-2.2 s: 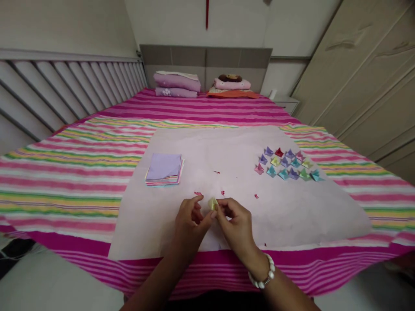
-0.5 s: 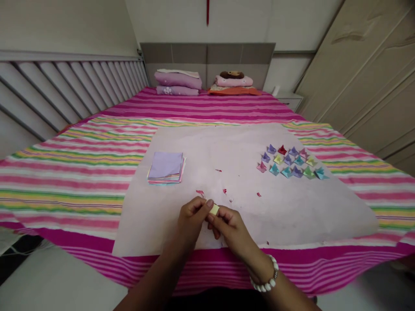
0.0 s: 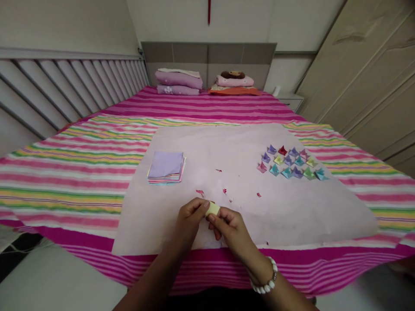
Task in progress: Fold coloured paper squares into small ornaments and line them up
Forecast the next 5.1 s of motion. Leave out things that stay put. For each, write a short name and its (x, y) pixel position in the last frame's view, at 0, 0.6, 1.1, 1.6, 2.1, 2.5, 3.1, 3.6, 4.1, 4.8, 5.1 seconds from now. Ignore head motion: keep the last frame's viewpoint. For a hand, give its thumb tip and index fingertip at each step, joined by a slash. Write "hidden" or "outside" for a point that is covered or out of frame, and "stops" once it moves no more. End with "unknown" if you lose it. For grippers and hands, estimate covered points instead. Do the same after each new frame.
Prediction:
left hand: (211, 201)/(213, 212) (208, 209)/(208, 205) (210, 214)/(208, 209) (213, 216)/(208, 213) (216, 216)/(215, 214) (212, 213)/(212, 214) (216, 215)/(212, 213) (215, 209)/(212, 216) (211, 206)/(211, 213) (215, 217)/(217, 224) (205, 203)/(209, 211)
right hand: (208, 213)/(212, 226) (218, 211)/(220, 198) (217, 213)/(220, 207) (215, 214)/(218, 211) (215, 214)/(218, 214) (219, 215)/(219, 213) (218, 212)/(219, 206) (212, 209)/(217, 215) (219, 205)/(218, 215) (216, 214)/(214, 215) (217, 210)/(218, 212)

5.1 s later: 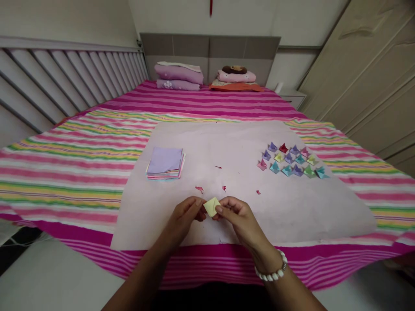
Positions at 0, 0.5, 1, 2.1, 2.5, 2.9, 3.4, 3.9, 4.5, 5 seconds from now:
pale yellow folded paper ornament: (212, 207) (211, 211) (211, 215) (211, 214) (211, 212) (214, 210) (215, 211) (212, 196) (211, 186) (211, 186)
left hand: (204, 200)/(207, 208) (210, 211)/(210, 207) (205, 212)/(207, 211) (210, 207)/(210, 213) (209, 203)/(209, 213) (210, 214)/(212, 210) (211, 211)/(216, 211) (211, 193)/(214, 193) (209, 183)/(211, 184) (207, 185)/(208, 185)
right hand: (216, 207)/(216, 209) (214, 209)/(213, 206) (217, 217)/(214, 212) (212, 212)/(215, 218) (212, 205)/(217, 216) (214, 204)/(220, 215) (213, 202)/(218, 215) (214, 193)/(211, 193) (216, 184)/(215, 185) (217, 185)/(215, 187)

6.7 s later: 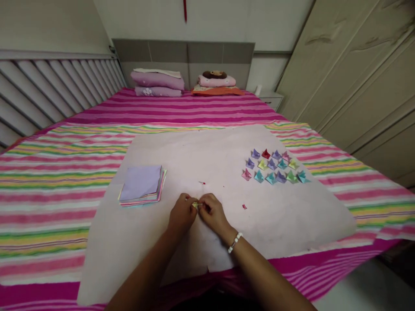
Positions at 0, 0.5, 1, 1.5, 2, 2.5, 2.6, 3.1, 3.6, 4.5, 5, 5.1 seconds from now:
pale yellow folded paper ornament: (196, 205) (195, 200) (235, 161) (247, 154) (242, 159) stops
lilac paper square: (141, 181) (141, 181) (141, 181) (141, 181) (141, 181) (141, 181) (141, 181) (142, 182) (142, 181) (141, 186) (191, 218) (192, 222)
left hand: (191, 206)/(198, 202) (192, 203)/(197, 200) (187, 202)/(190, 196) (189, 205)/(191, 200) (187, 205)/(190, 200) (150, 194)/(151, 185) (150, 194)/(153, 186) (157, 198)/(155, 188) (152, 197)/(156, 190) (148, 203)/(155, 193) (153, 220)/(158, 204) (158, 219)/(161, 203)
right hand: (201, 207)/(198, 206) (202, 205)/(197, 208) (243, 163)/(239, 162) (253, 157)/(250, 155) (237, 158)/(236, 156) (169, 195)/(163, 193) (165, 196)/(158, 192) (165, 200)/(157, 190) (163, 203)/(158, 187) (175, 198)/(181, 175) (207, 218)/(204, 210) (210, 220)/(207, 212)

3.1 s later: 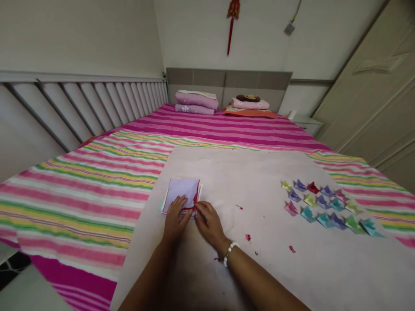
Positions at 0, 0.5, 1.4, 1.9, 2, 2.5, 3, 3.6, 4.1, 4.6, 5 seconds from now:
lilac paper square: (182, 192) (183, 191) (190, 198) (245, 249) (250, 256) (259, 267) (261, 264) (262, 271) (262, 266) (250, 245) (250, 251)
left hand: (189, 210)/(188, 199) (185, 208)/(189, 202) (188, 216)/(194, 207) (196, 237)/(201, 220) (199, 237)/(202, 219) (217, 261)/(230, 243) (210, 253)/(224, 241) (225, 259)/(231, 246) (221, 260)/(227, 245) (226, 243)/(220, 230) (220, 229)/(219, 225)
right hand: (197, 214)/(192, 203) (195, 217)/(194, 200) (212, 216)/(219, 192) (251, 250)/(248, 239) (256, 253)/(254, 243) (264, 266)/(262, 255) (275, 251)/(268, 243) (274, 256)/(274, 254) (275, 263)/(273, 258) (265, 247)/(268, 232) (258, 249)/(261, 248)

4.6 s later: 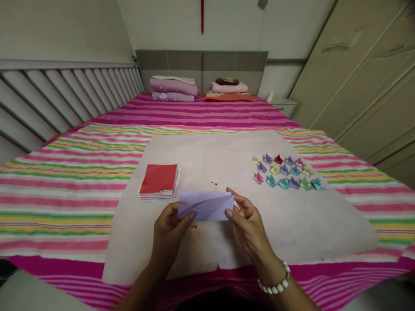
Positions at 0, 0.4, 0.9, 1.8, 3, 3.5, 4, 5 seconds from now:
lilac paper square: (206, 206) (207, 211) (201, 208) (203, 205) (213, 222) (211, 225) stops
left hand: (195, 212)/(191, 203) (190, 202)/(192, 200) (203, 208)/(204, 205) (213, 220)/(215, 209) (208, 221)/(201, 209) (207, 221)/(205, 215) (205, 216)/(206, 213) (206, 217)/(205, 212)
right hand: (227, 210)/(232, 199) (222, 212)/(226, 212) (225, 214)/(224, 193) (216, 214)/(219, 216) (216, 212)/(218, 198) (217, 218)/(216, 209) (225, 202)/(216, 212) (213, 217)/(213, 215)

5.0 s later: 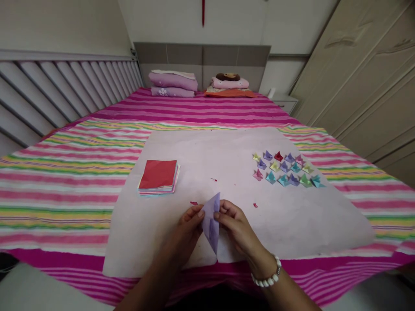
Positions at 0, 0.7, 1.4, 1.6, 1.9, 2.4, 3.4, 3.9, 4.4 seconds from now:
lilac paper square: (211, 221) (210, 218) (208, 218) (208, 207) (208, 205) (204, 208) (209, 205) (208, 208) (209, 211)
left hand: (206, 212)/(204, 208) (211, 219)/(205, 204) (201, 217)/(206, 209) (200, 205)/(206, 206) (205, 213)/(208, 211) (206, 210)/(205, 218) (202, 211)/(203, 209) (203, 211)/(207, 210) (205, 214)/(207, 217)
right hand: (212, 212)/(213, 211) (211, 220)/(206, 215) (214, 213)/(211, 211) (219, 203)/(214, 208) (208, 216)/(211, 214) (203, 221)/(206, 225) (210, 214)/(211, 224) (207, 217)/(210, 226) (208, 219)/(207, 222)

